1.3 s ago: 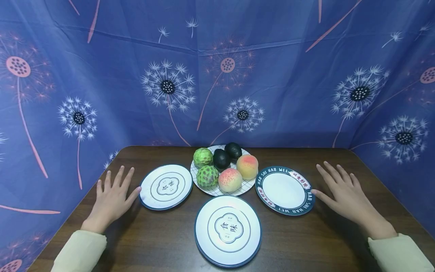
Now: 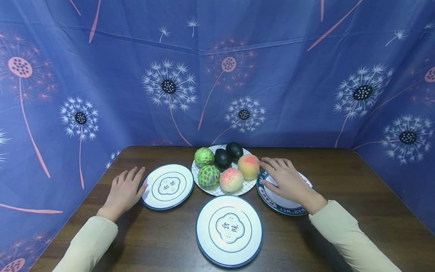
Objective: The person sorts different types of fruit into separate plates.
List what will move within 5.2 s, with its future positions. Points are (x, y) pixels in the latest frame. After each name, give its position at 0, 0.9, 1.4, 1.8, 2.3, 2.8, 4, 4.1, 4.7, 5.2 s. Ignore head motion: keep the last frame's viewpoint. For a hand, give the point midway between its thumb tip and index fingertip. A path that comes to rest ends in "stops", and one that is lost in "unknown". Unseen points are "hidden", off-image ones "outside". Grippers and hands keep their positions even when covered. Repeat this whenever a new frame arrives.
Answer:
pale speckled pink peach: (231, 180) (231, 180) (230, 180) (230, 181) (230, 180) (230, 180) (227, 175) (226, 175) (211, 172) (194, 176)
right hand: (265, 173) (241, 180) (234, 182) (232, 182) (232, 183) (231, 183) (228, 177) (227, 176) (212, 174) (194, 178)

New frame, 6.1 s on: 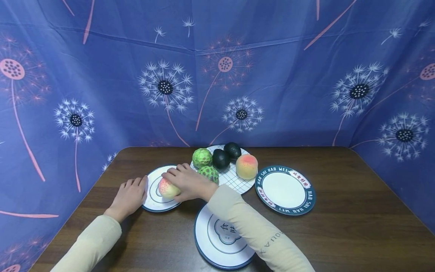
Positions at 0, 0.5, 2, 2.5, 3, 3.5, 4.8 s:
pale speckled pink peach: (170, 187) (165, 190) stops
right hand: (171, 189) (165, 192) (162, 192) (171, 186) (183, 176) (202, 166) (241, 163)

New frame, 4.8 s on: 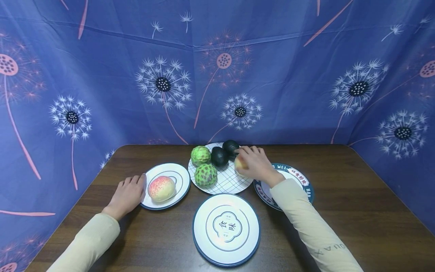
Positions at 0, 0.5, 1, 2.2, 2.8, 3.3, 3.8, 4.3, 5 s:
yellow-orange peach: (245, 165) (245, 164) (244, 164) (244, 163) (240, 160) (232, 157) (219, 158) (202, 160) (184, 166)
right hand: (240, 161) (244, 163) (245, 165) (245, 164) (242, 161) (233, 159) (220, 159) (202, 161) (183, 168)

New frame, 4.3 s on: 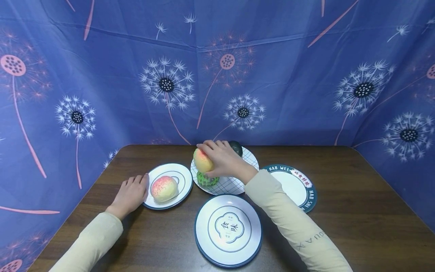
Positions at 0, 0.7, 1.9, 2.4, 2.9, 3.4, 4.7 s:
yellow-orange peach: (205, 160) (186, 166) (181, 170) (179, 171) (177, 172) stops
right hand: (204, 161) (185, 168) (180, 172) (178, 172) (175, 172) (173, 174) (186, 167)

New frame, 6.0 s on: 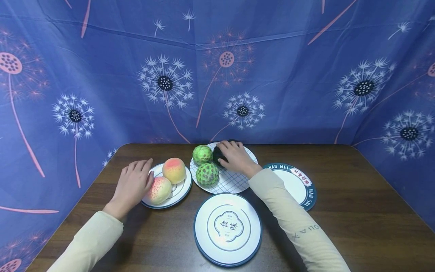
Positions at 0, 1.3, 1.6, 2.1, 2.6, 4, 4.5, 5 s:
dark avocado: (220, 156) (221, 156) (221, 156) (221, 156) (221, 156) (222, 154) (226, 154) (228, 163)
left hand: (154, 167) (196, 189) (204, 197) (211, 205) (211, 208) stops
right hand: (221, 152) (223, 160) (222, 160) (221, 160) (222, 160) (222, 158) (227, 158) (231, 165)

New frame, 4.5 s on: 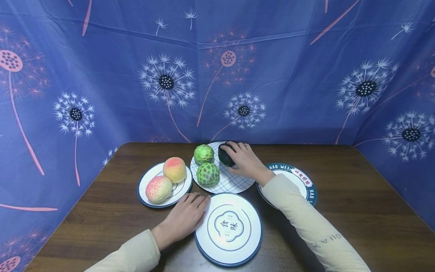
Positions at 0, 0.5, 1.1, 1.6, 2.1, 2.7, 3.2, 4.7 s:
dark avocado: (227, 154) (229, 163) (230, 176) (229, 189) (226, 200) (225, 207) (224, 208) (219, 214)
right hand: (228, 158) (232, 165) (233, 180) (231, 194) (228, 205) (228, 212) (227, 213) (225, 218)

